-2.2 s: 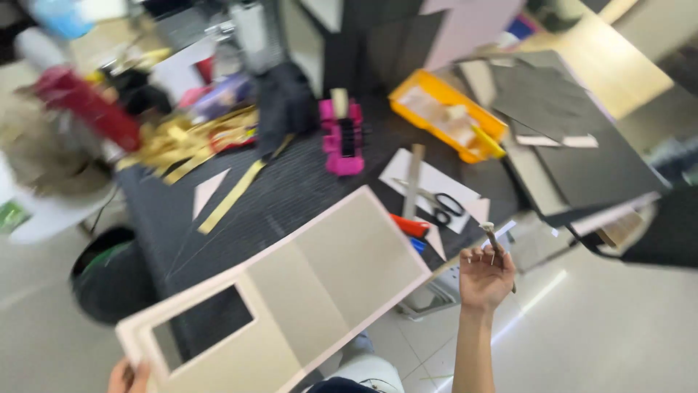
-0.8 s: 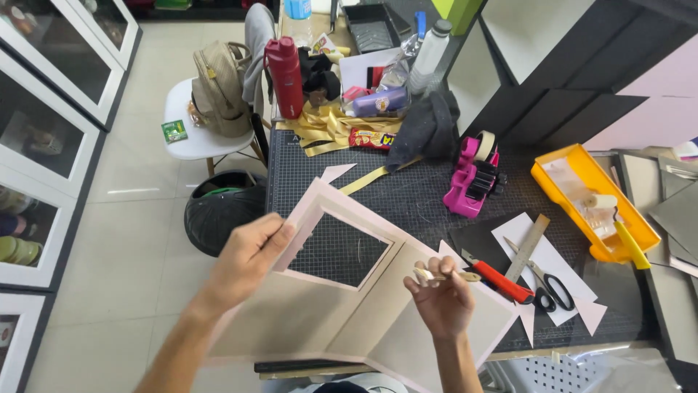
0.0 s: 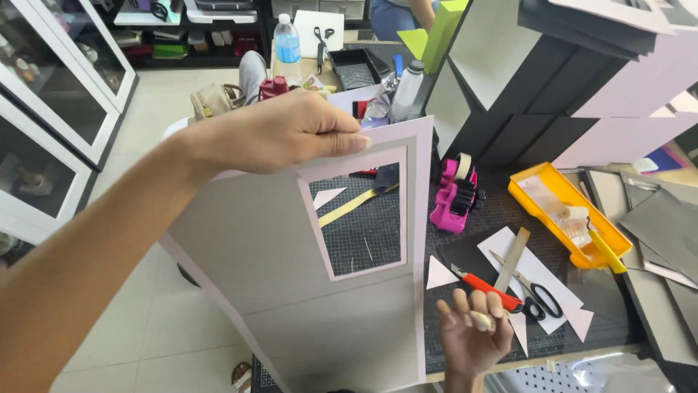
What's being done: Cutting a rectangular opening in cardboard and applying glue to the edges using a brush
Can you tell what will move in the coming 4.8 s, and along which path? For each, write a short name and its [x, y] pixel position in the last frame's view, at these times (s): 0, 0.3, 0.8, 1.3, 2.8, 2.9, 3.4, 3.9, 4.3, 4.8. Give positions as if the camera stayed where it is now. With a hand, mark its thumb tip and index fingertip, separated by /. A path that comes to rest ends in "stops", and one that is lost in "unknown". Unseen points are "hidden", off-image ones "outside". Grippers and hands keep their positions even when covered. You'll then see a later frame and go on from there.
pink-edged folding cardboard with rectangular window: [322, 289] [337, 303] [321, 333] [328, 314] [339, 342] [344, 342] [341, 348] [336, 348] [349, 346] [356, 348]
wooden-handled glue brush: [481, 320] [470, 300] [447, 322] [491, 341] [397, 291] [401, 290] [357, 326] [361, 322] [371, 291] [382, 270]
left hand: [367, 145]/[309, 150] [384, 172]/[365, 195] [375, 216]/[337, 239] [343, 124]/[289, 168] [281, 257]/[255, 289] [284, 256]/[262, 288] [284, 250]/[293, 273] [279, 252]/[289, 274] [282, 258]/[294, 278] [285, 258]/[297, 283]
right hand: [501, 319]/[497, 322] [481, 298]/[463, 297] [445, 322]/[426, 318] [496, 345]/[474, 339] [382, 289]/[371, 286] [384, 289]/[375, 282] [328, 316]/[324, 315] [329, 303]/[328, 308] [335, 275]/[336, 280] [351, 257]/[351, 265]

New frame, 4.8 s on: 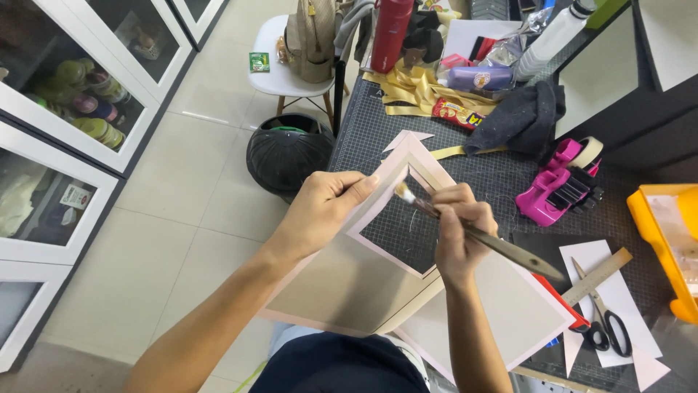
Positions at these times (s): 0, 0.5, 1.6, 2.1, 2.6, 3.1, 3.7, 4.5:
pink-edged folding cardboard with rectangular window: [412, 297] [414, 295] [403, 292] [401, 302] [401, 305] [400, 302] [406, 297] [396, 276]
wooden-handled glue brush: [476, 230] [479, 225] [442, 282] [422, 282] [426, 280] [446, 268] [467, 216] [514, 281]
left hand: [369, 180]/[371, 210] [369, 179]/[372, 208] [376, 170]/[377, 194] [377, 167]/[374, 186] [376, 163]/[368, 186] [377, 159]/[367, 186] [379, 163]/[370, 192] [268, 226]/[271, 228]
right hand: [445, 204]/[440, 212] [451, 197]/[442, 209] [411, 254]/[404, 248] [399, 245]/[388, 247] [404, 241]/[396, 244] [409, 233]/[404, 240] [440, 184]/[429, 192] [504, 260]/[497, 258]

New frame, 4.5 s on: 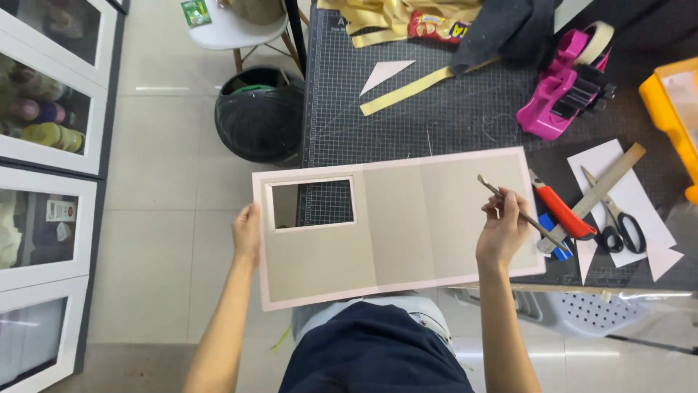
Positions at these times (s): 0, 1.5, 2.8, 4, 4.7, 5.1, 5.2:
pink-edged folding cardboard with rectangular window: [399, 225] [395, 235] [406, 256] [410, 263] [416, 274] stops
wooden-handled glue brush: [523, 214] [387, 280] [343, 321] [362, 343] [392, 356] [394, 356] [406, 372]
left hand: [255, 206]/[260, 206] [275, 233]/[282, 233] [352, 254]/[356, 258] [346, 256]/[350, 261] [356, 265]/[364, 273] [357, 269]/[363, 280] [357, 268]/[362, 280]
right hand: [511, 194]/[503, 193] [387, 264]/[387, 263] [347, 295]/[350, 296] [369, 314]/[364, 317] [401, 329]/[394, 328] [402, 331]/[390, 329] [413, 342]/[402, 339]

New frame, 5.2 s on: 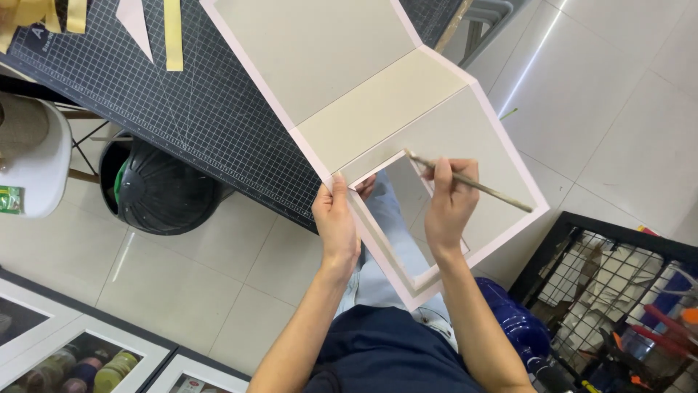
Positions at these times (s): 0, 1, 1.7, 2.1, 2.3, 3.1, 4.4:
pink-edged folding cardboard with rectangular window: [384, 111] [383, 106] [383, 102] [333, 89] [285, 86] [279, 42] [279, 42]
wooden-handled glue brush: [469, 182] [430, 193] [402, 209] [524, 71] outside outside outside
left hand: [339, 175]/[355, 176] [346, 184]/[359, 183] [348, 174]/[361, 177] [264, 137]/[271, 132] [226, 139]/[233, 133] [289, 39]/[257, 29] outside
right hand: [445, 158]/[436, 166] [409, 175]/[407, 181] [375, 191]/[380, 200] [494, 51]/[500, 49] outside outside outside

